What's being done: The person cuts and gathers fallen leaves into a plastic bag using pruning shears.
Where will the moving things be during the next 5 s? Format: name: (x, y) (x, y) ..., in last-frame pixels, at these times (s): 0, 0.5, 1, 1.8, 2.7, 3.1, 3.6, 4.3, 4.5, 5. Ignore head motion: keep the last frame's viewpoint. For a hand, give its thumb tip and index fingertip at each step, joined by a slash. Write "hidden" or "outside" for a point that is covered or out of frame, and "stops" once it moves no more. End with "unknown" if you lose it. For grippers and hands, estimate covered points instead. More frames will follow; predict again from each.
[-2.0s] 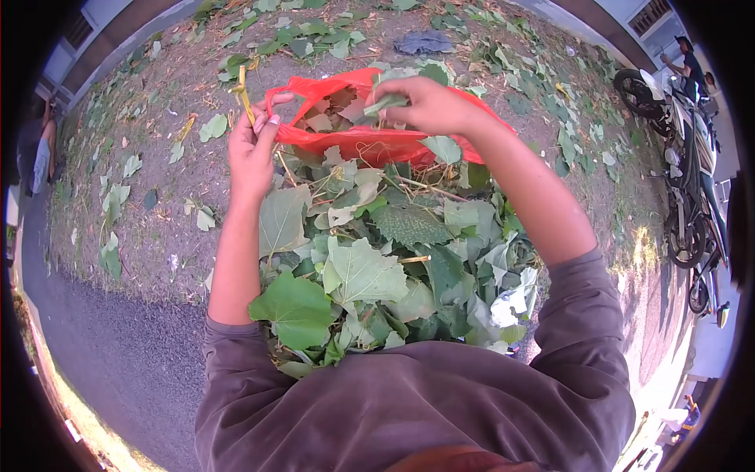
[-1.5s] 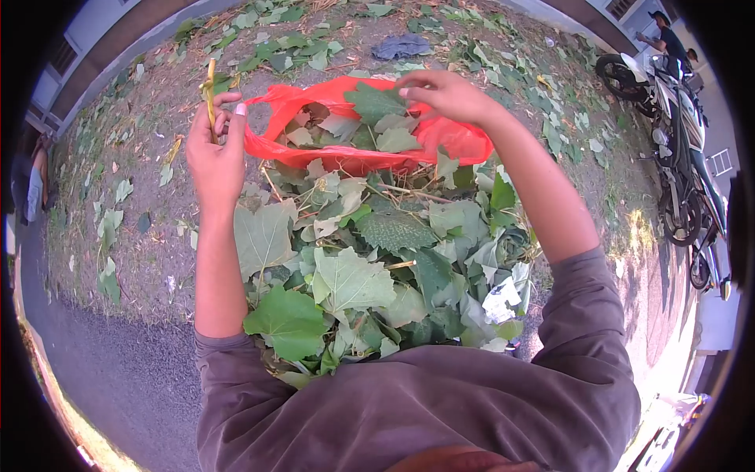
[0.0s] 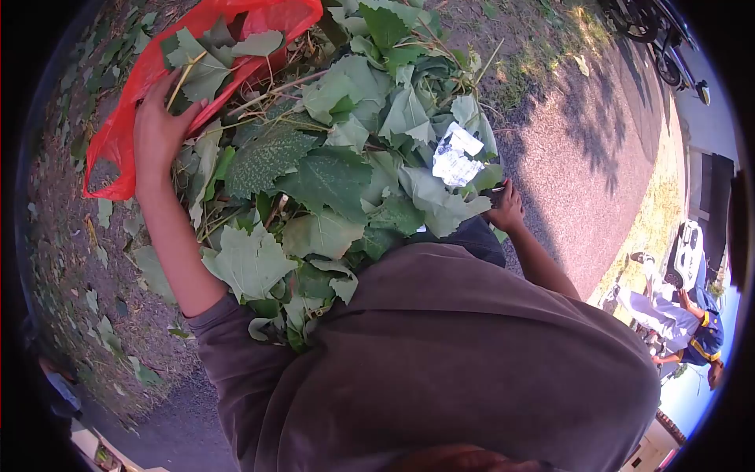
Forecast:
yellow twig: (181, 80) (177, 85) (178, 88) (187, 90) (194, 88) (189, 97) (193, 92) stops
left hand: (197, 99)/(179, 66) (194, 100)/(179, 75) (192, 101)/(178, 79) (193, 103)/(177, 80) (201, 101)/(187, 80) (203, 102)/(191, 82) stops
right hand: (480, 210)/(511, 180) (494, 236)/(524, 210) (487, 249)/(487, 239) (462, 162)/(461, 109) (471, 130)/(467, 118) (483, 150)/(476, 138) (471, 135)/(470, 115) (473, 175)/(482, 130) (484, 171)/(483, 135) (472, 168)/(471, 145)

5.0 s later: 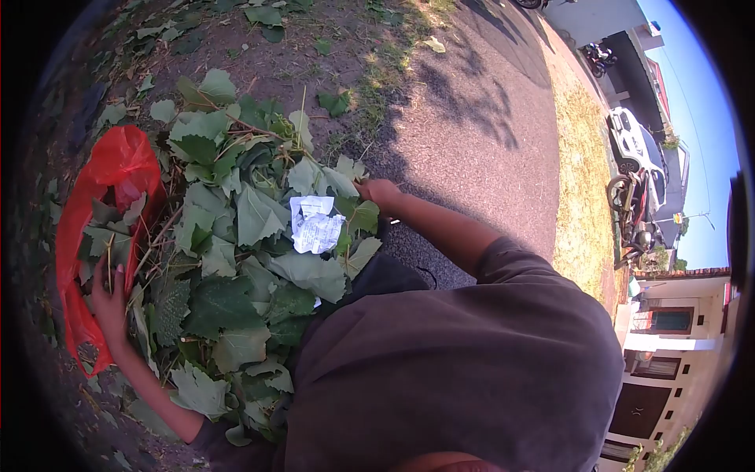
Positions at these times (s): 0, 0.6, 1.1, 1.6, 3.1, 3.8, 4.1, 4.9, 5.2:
yellow twig: (108, 260) (95, 258) (100, 249) (58, 275) (236, 308) stops
black pruning shears: (400, 210) (400, 210) (400, 210) (400, 210) (400, 210) (400, 210) (400, 210) (412, 212) (385, 174)
bunch of green leaves: (350, 179) (416, 64) (80, 214) (190, 86) (93, 259) (84, 261) (73, 267) (88, 257) (90, 255)
left hand: (115, 267)/(104, 254) (103, 264)/(92, 257) (95, 280)/(93, 276) (71, 356)/(67, 341) (87, 282)/(73, 261) (91, 266)/(71, 250) (79, 273)/(66, 265) (88, 278)/(65, 263) (88, 286)/(66, 264)
right hand: (361, 208)/(351, 188) (426, 61)/(414, 63) (75, 242)/(41, 212) (174, 130)/(157, 116) (88, 259)/(62, 239) (100, 294)/(77, 228) (224, 68)/(240, 46) (399, 227)/(412, 204) (392, 177)/(383, 172)

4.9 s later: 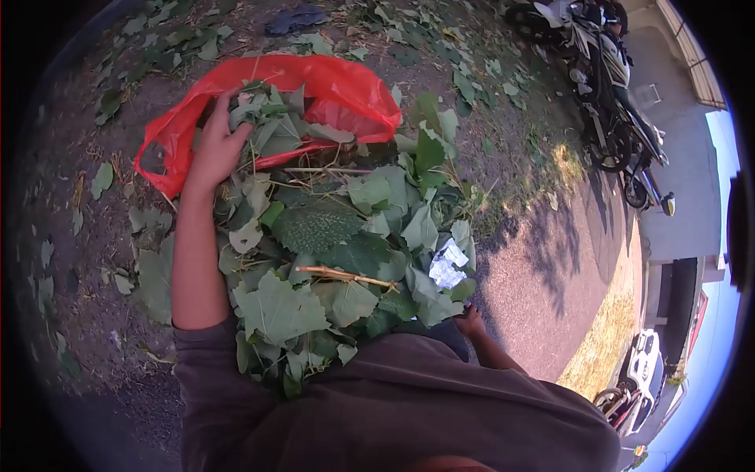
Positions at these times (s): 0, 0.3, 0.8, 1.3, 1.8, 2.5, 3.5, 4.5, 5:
black pruning shears: (465, 312) (487, 273) (289, 147) (282, 141) (280, 155) stops
bunch of green leaves: (257, 112) (258, 116) (239, 116) (250, 119) (241, 129) (247, 131) (224, 116) (247, 124) (241, 122)
left hand: (248, 124)/(238, 88) (244, 129)/(244, 91) (213, 120)/(227, 94) (221, 126)/(235, 113) (221, 128)/(232, 116) (227, 133)/(237, 118) (211, 121)/(207, 111) (245, 138)/(247, 115) (232, 134)/(232, 117)
right hand: (450, 316)/(469, 306) (497, 275)/(490, 268) (319, 156)/(310, 148) (275, 150)/(273, 149) (274, 169)/(269, 166) (267, 173)/(269, 172) (265, 175)/(260, 175) (261, 162)/(270, 166) (261, 156)/(261, 166)

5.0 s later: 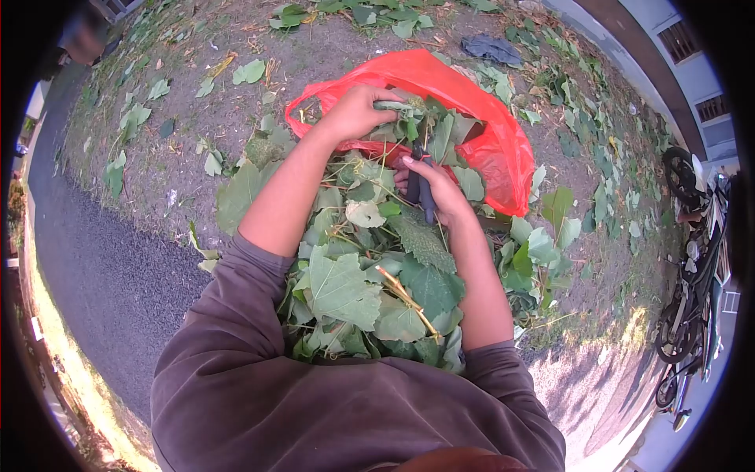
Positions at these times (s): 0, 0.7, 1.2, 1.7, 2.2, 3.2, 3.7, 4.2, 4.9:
black pruning shears: (419, 169) (420, 177) (416, 177) (413, 172) (414, 172) (413, 183) (414, 178) stops
left hand: (395, 120)/(402, 105) (389, 118)/(398, 114) (391, 135)/(392, 138) (387, 99)/(390, 101) (383, 109)/(383, 111) (399, 121)/(395, 114) (398, 101)/(396, 92) (394, 109)/(390, 102) (402, 137)/(402, 112)
right hand: (409, 157)/(402, 164) (408, 173)/(404, 176) (402, 172)/(402, 177) (400, 168)/(397, 173) (405, 178)/(401, 176) (406, 162)/(405, 168) (404, 178)/(395, 174) (405, 181)/(394, 174) (406, 169)/(403, 178)

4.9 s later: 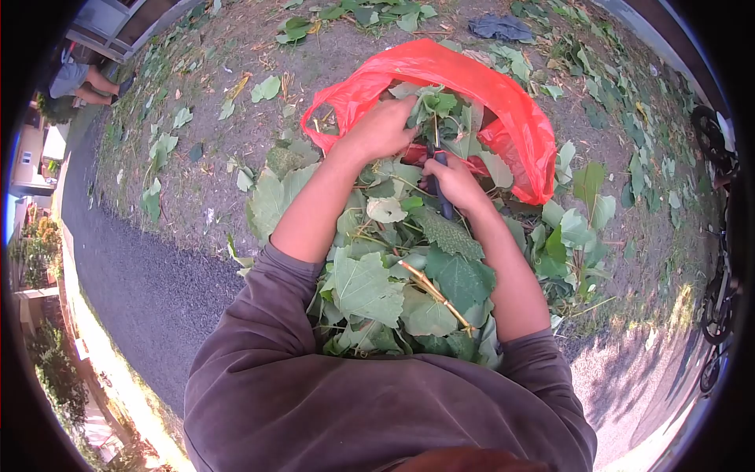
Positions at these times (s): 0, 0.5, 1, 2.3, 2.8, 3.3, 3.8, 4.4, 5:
bunch of green leaves: (432, 109) (425, 97) (429, 116) (420, 112) (409, 106) (418, 113) (410, 107) (399, 74) (425, 109)
left hand: (416, 130)/(412, 105) (417, 109)/(417, 102) (420, 135)/(409, 128) (416, 134)/(410, 122) (406, 118)/(402, 111) (409, 142)/(393, 132) (403, 129)/(392, 119) (400, 90)/(401, 81) (416, 131)/(415, 118)
right hand: (425, 162)/(425, 172) (424, 171)/(417, 166) (421, 163)/(420, 169) (412, 166)/(418, 173) (418, 169)/(416, 174) (417, 170)/(419, 178) (410, 163)/(419, 174) (417, 166)/(418, 175) (417, 161)/(417, 172)

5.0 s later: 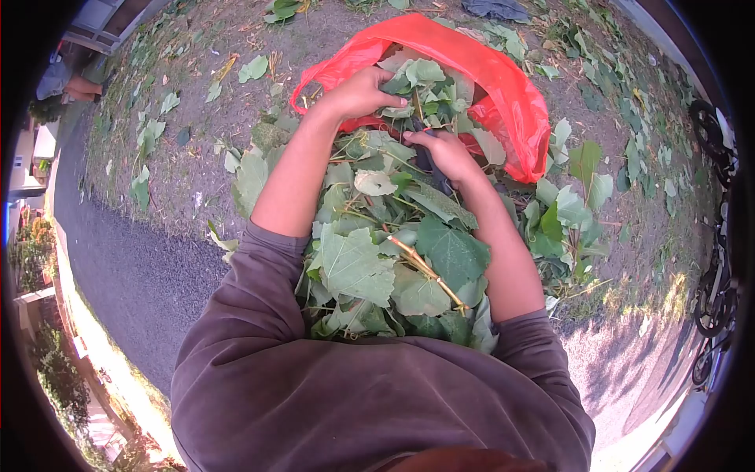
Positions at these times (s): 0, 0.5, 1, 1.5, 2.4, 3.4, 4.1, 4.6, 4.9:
bunch of green leaves: (415, 83) (412, 83) (410, 76) (407, 86) (397, 70) (386, 53) (407, 83) stops
left hand: (406, 104)/(405, 91) (404, 102)/(399, 81) (398, 91)/(399, 78) (395, 102)/(395, 88) (396, 84)/(396, 71) (381, 58)/(378, 45) (405, 76)/(397, 70) (405, 78)/(397, 70) (405, 88)/(401, 83)

